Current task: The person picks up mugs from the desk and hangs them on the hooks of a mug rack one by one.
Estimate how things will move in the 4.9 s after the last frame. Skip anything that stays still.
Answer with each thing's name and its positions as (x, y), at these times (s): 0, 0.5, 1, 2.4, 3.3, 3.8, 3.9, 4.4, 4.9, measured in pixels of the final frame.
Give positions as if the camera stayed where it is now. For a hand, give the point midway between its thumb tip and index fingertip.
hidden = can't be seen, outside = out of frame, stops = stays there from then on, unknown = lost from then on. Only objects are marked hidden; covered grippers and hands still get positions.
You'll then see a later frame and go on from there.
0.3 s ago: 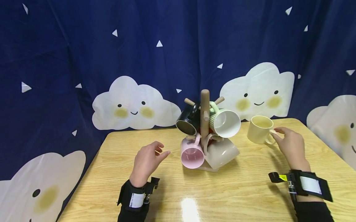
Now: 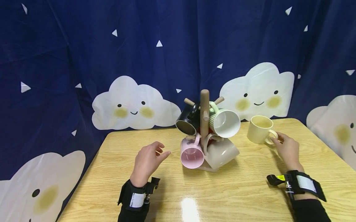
pale yellow mug: (260, 129) (262, 131) (288, 110) (205, 174) (201, 167) (201, 168) (200, 167) (190, 139) (191, 131)
left hand: (168, 150) (168, 150) (167, 150) (173, 152) (197, 150) (204, 154) (203, 152) (188, 129) (189, 123)
right hand: (276, 135) (280, 135) (309, 119) (229, 155) (224, 156) (224, 155) (226, 152) (260, 131) (252, 134)

